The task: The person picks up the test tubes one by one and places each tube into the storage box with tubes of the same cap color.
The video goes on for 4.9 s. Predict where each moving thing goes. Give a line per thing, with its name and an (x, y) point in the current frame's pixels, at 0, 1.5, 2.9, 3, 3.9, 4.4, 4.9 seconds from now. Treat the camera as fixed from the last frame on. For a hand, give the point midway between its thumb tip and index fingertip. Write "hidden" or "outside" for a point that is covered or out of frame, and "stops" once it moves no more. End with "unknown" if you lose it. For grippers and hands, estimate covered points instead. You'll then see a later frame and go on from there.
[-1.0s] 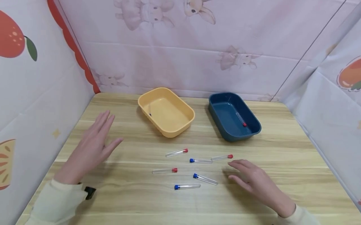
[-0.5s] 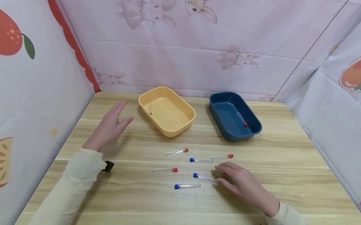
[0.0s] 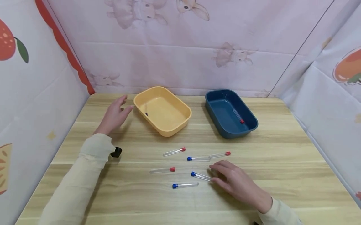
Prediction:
yellow storage box: (162, 111) (161, 112) (155, 115) (155, 116) (153, 118) stops
blue-capped test tube: (202, 178) (203, 177) (208, 176) stops
left hand: (128, 99) (134, 99) (127, 108) (126, 109) (122, 116) (122, 118) (124, 118)

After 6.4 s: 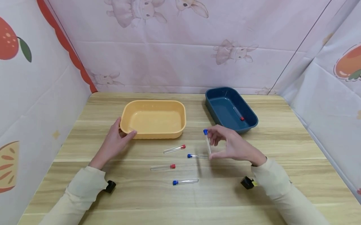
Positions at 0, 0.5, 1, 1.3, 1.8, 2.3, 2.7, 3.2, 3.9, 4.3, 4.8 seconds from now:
blue-capped test tube: (208, 143) (190, 122) (174, 110) (168, 108) (156, 108) (149, 113) (147, 117) (147, 120) stops
right hand: (204, 145) (186, 123) (171, 113) (165, 110) (153, 110) (146, 115) (145, 120) (144, 121) (147, 115) (158, 111) (172, 114)

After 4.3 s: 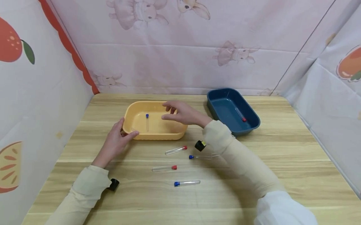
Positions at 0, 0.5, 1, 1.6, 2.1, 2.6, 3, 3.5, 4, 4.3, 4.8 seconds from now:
blue-capped test tube: (200, 157) (200, 157) (200, 157) (200, 157) (200, 157) (200, 157) (199, 157) (198, 160) (197, 162) stops
right hand: (160, 112) (174, 115) (190, 125) (199, 141) (198, 154) (195, 157) (192, 157) (189, 159) (188, 157) (188, 157) (190, 160)

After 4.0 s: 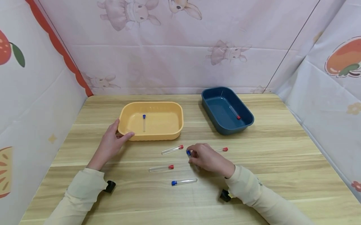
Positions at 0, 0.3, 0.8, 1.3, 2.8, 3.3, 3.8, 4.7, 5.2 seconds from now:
blue-capped test tube: (193, 161) (193, 161) (192, 162) (192, 162) (192, 161) (188, 141) (173, 120) (157, 112) (152, 117)
right hand: (185, 156) (185, 156) (187, 159) (187, 161) (188, 161) (184, 143) (170, 121) (154, 114) (149, 120)

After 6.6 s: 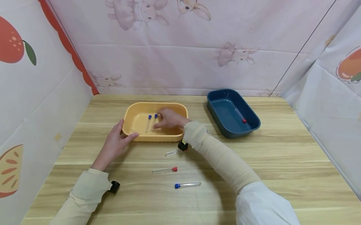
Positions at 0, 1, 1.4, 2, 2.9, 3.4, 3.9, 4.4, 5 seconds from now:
blue-capped test tube: (188, 185) (188, 185) (188, 185) (188, 185) (188, 185) (188, 185) (189, 183) (192, 177) (191, 173)
right hand: (153, 122) (169, 115) (184, 127) (193, 148) (187, 177) (183, 182) (184, 183) (187, 178) (185, 171)

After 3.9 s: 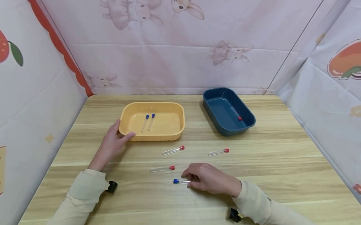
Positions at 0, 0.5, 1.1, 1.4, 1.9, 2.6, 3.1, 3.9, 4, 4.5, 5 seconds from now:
blue-capped test tube: (186, 181) (189, 175) (188, 171) (188, 171) (188, 172) (188, 172) (187, 169) (171, 117) (168, 114) (161, 113) (158, 121)
right hand: (181, 181) (184, 176) (182, 169) (181, 168) (184, 172) (184, 173) (182, 167) (168, 119) (165, 117) (157, 115) (156, 122)

